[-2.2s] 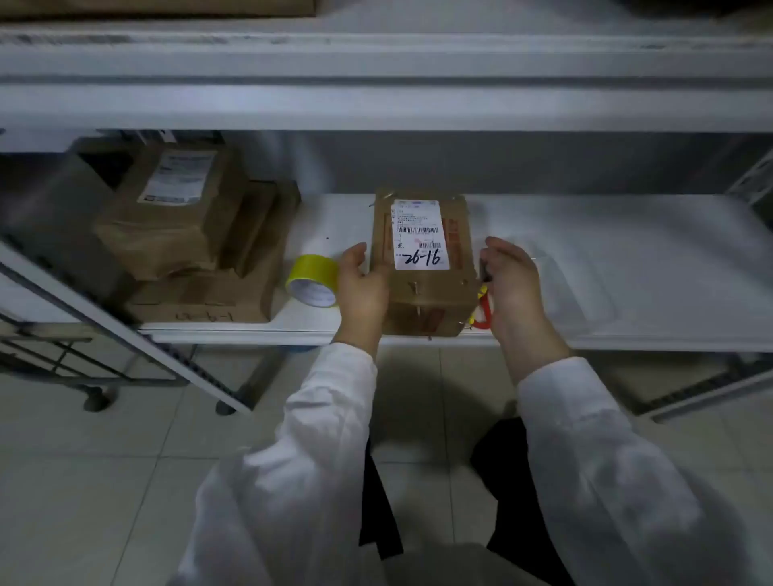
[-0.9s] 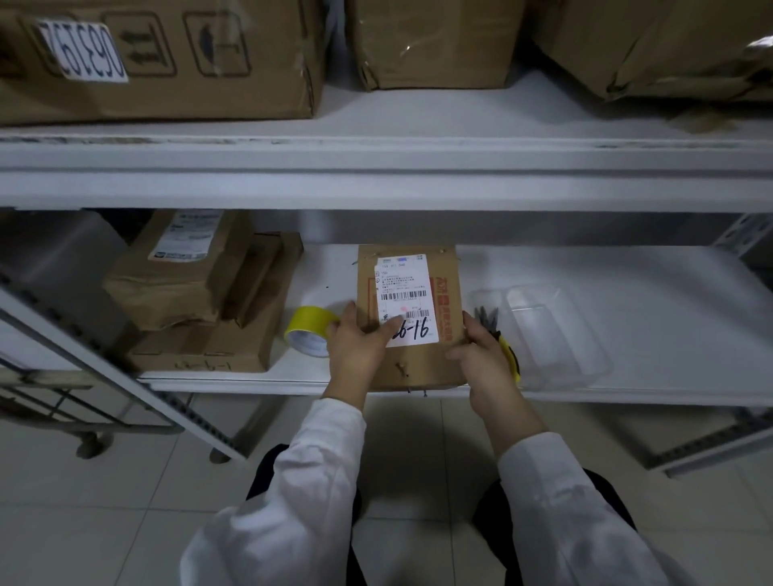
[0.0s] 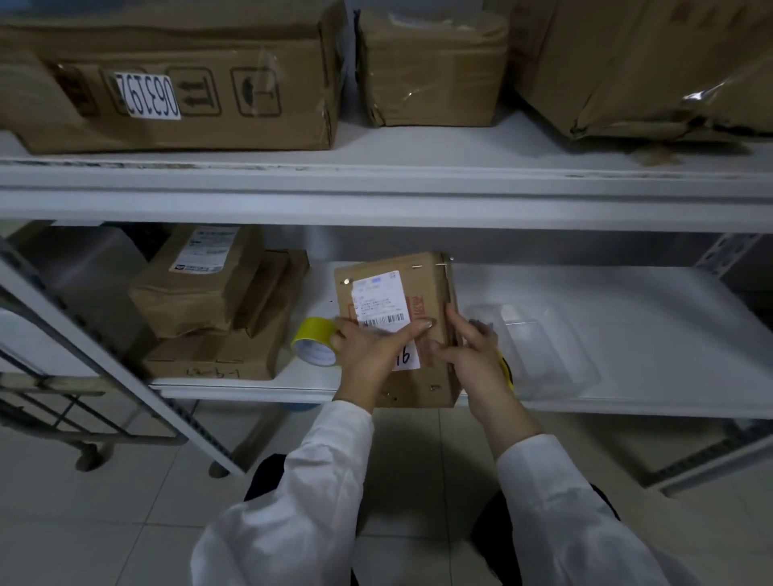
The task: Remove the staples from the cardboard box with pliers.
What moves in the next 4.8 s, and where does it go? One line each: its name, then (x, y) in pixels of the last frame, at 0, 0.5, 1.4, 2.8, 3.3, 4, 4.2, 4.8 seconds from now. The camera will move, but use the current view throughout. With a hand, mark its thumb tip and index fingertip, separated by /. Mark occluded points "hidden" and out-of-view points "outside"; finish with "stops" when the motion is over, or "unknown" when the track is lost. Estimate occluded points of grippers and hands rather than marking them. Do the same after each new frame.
small cardboard box with white label and red print: (399, 326) (387, 316) (382, 309) (402, 316) (397, 313) (403, 341) (405, 345) (396, 352)
yellow and black needle-nose pliers: (500, 359) (491, 350) (481, 341) (513, 344) (510, 329) (512, 334) (497, 335) (485, 323)
left hand: (429, 319)/(344, 319) (408, 304)/(324, 286) (403, 294)/(320, 286) (429, 300)/(341, 294) (428, 296)/(336, 292) (405, 299)/(386, 347) (411, 303)/(376, 349) (409, 336)/(385, 347)
right hand: (429, 335)/(446, 297) (450, 322)/(445, 300) (450, 358)/(492, 348) (483, 358)/(507, 359) (481, 340)/(493, 343) (456, 347)/(480, 319) (452, 360)/(476, 318) (448, 346)/(465, 315)

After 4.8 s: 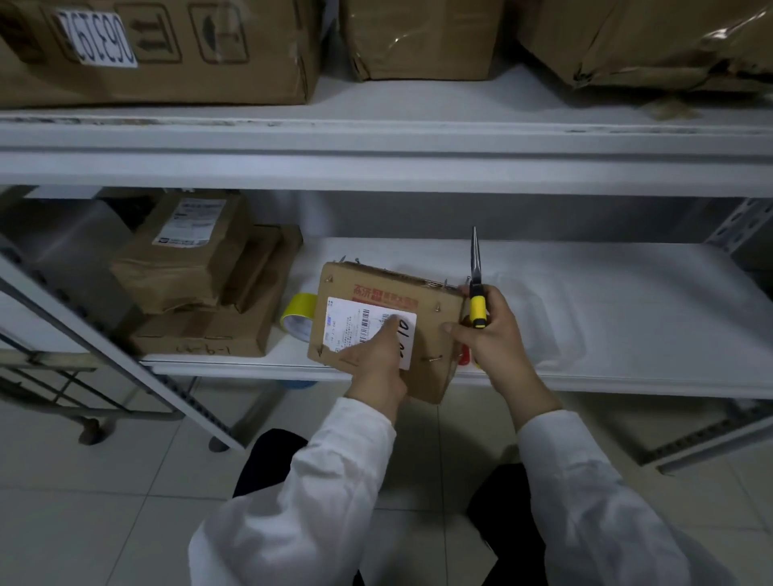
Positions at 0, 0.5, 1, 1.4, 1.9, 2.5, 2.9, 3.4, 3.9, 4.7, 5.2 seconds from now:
small cardboard box with white label and red print: (386, 329) (392, 325) (394, 323) (392, 320) (394, 317) (396, 313) (396, 313) (396, 312) (397, 312) (396, 312) (395, 296)
yellow and black needle-nose pliers: (477, 297) (483, 295) (493, 295) (501, 327) (501, 320) (497, 312) (497, 313) (503, 315) (554, 343) (550, 332) (496, 320)
metal staple: (437, 307) (437, 307) (437, 307) (437, 307) (437, 307) (459, 286) (460, 286) (465, 283) (537, 312) hidden hidden
left hand: (399, 311)/(375, 323) (394, 365)/(360, 315) (415, 374)/(433, 274) (417, 371)/(430, 269) (418, 369)/(432, 268) (418, 368)/(435, 264) (417, 365)/(434, 263) (417, 366)/(435, 263) (418, 366)/(434, 264) (420, 364)/(441, 264) (447, 339)/(415, 240)
right hand: (440, 322)/(458, 290) (452, 316)/(464, 285) (467, 317)/(488, 279) (503, 364)/(516, 313) (500, 350)/(518, 305) (500, 334)/(512, 293) (500, 323)/(513, 292) (499, 321)/(522, 293) (529, 351)/(556, 346) (521, 343)/(562, 331) (495, 342)/(509, 306)

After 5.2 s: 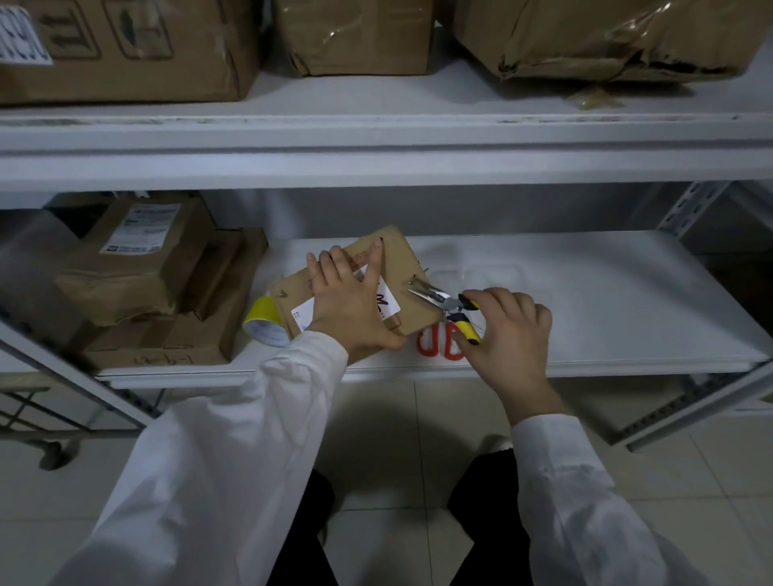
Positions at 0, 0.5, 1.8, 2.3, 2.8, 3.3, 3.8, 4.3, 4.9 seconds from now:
small cardboard box with white label and red print: (356, 294) (362, 302) (364, 304) (385, 288) (390, 287) (372, 288) (358, 300) (360, 301) (359, 306)
yellow and black needle-nose pliers: (457, 312) (463, 312) (515, 332) (502, 314) (478, 304) (441, 297) (437, 309) (449, 347) (446, 358)
left hand: (410, 333)/(373, 236) (411, 345)/(382, 246) (411, 350)/(395, 250) (414, 341)/(382, 229) (404, 344)/(359, 230) (364, 289)/(340, 245) (335, 283)/(343, 260) (379, 292)/(351, 273) (375, 291)/(364, 265)
right hand: (457, 333)/(468, 297) (474, 327)/(477, 296) (522, 359)/(534, 340) (481, 299)/(486, 313) (451, 297)/(452, 296) (410, 298)/(418, 288) (410, 306)/(412, 304) (428, 353)/(435, 341) (422, 360)/(433, 350)

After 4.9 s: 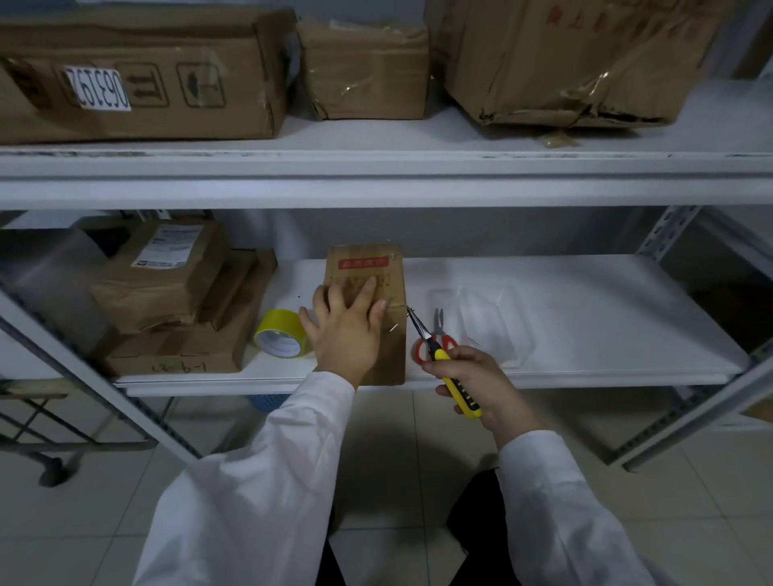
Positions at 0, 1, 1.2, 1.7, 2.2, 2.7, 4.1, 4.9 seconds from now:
small cardboard box with white label and red print: (365, 313) (365, 308) (365, 309) (369, 308) (368, 309) (369, 310) (371, 318) (361, 295)
yellow and black needle-nose pliers: (442, 360) (497, 349) (501, 342) (450, 292) (437, 286) (442, 255) (465, 306) (453, 308)
metal staple: (407, 308) (483, 326) hidden hidden hidden hidden hidden hidden
metal staple: hidden hidden hidden hidden (399, 263) (402, 233) hidden hidden
left hand: (379, 299)/(369, 276) (380, 298)/(369, 276) (387, 299)/(368, 278) (410, 304)/(371, 269) (409, 302)/(373, 268) (408, 303)/(371, 270) (406, 315)/(361, 251) (388, 322)/(332, 248)
right hand: (421, 361)/(431, 354) (479, 360)/(500, 367) (482, 356)/(504, 359) (444, 311)/(459, 286) (439, 295)/(447, 271) (442, 269)/(451, 246) (449, 312)/(458, 307) (436, 321)/(442, 303)

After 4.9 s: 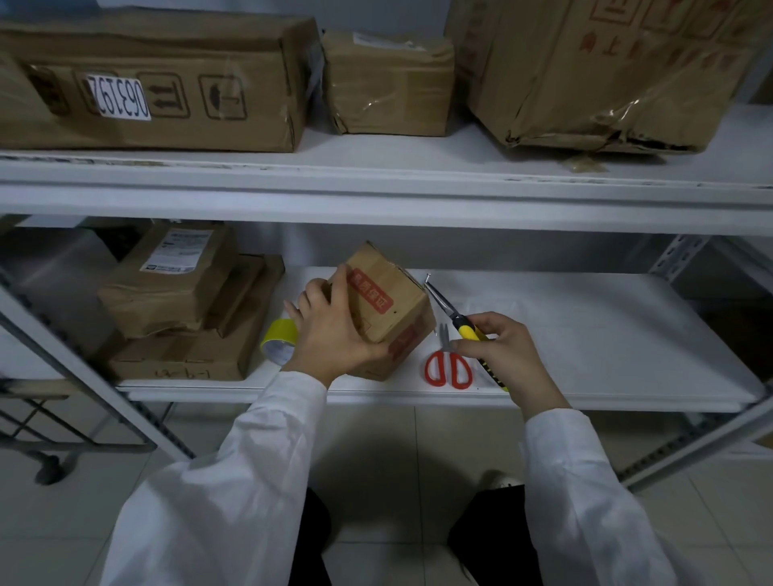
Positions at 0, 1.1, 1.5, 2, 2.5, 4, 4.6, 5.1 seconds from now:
small cardboard box with white label and red print: (372, 312) (372, 316) (377, 317) (383, 318) (396, 321) (378, 312) (368, 311) (370, 312)
yellow and black needle-nose pliers: (465, 329) (514, 312) (513, 362) (510, 350) (494, 334) (441, 394) (447, 398) (458, 398)
metal staple: (426, 279) (490, 270) (497, 346) hidden hidden hidden hidden hidden
left hand: (399, 341)/(344, 263) (382, 353)/(347, 269) (387, 351)/(345, 269) (373, 346)/(323, 269) (366, 363)/(336, 278) (399, 305)/(339, 269) (375, 291)/(313, 271) (377, 293)/(314, 273)
right hand: (447, 341)/(454, 323) (498, 316)/(506, 311) (507, 379)/(514, 380) (493, 352)/(495, 357) (481, 316)/(478, 324) (423, 379)/(419, 374) (430, 403)/(437, 385) (443, 412)/(447, 395)

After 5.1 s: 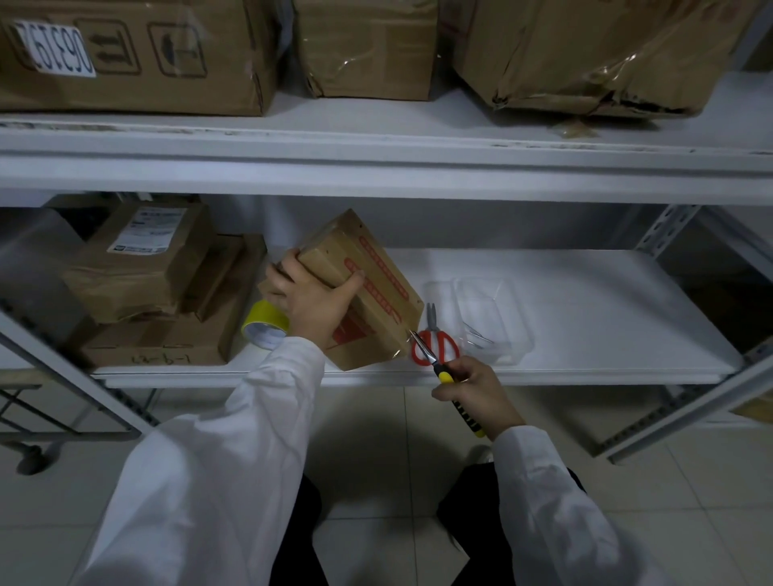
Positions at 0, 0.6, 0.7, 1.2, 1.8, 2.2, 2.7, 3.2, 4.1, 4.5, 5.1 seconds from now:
small cardboard box with white label and red print: (354, 291) (353, 292) (353, 292) (359, 295) (358, 294) (352, 312) (370, 297) (355, 285) (326, 261) (327, 290) (354, 295)
yellow and black needle-nose pliers: (444, 377) (449, 375) (448, 375) (473, 344) (504, 350) (452, 347) (462, 337) (447, 336) (434, 326) (486, 328) (507, 340)
metal staple: (408, 335) (414, 333) (415, 333) (450, 302) hidden hidden hidden hidden hidden hidden hidden
left hand: (361, 271)/(294, 252) (361, 268)/(291, 257) (362, 271)/(292, 258) (379, 285)/(312, 263) (371, 289)/(302, 266) (333, 311)/(283, 282) (342, 336)/(304, 287) (332, 266)/(279, 287) (310, 259)/(245, 271) (314, 292)/(246, 291) (316, 298)/(281, 286)
right hand: (429, 392)/(434, 374) (438, 391)/(441, 379) (437, 390)/(440, 379) (455, 355)/(463, 343) (483, 357)/(503, 357) (433, 330)/(436, 338) (439, 322)/(444, 321) (421, 333)/(437, 312) (425, 343)/(427, 325) (474, 341)/(478, 325) (500, 361)/(515, 349)

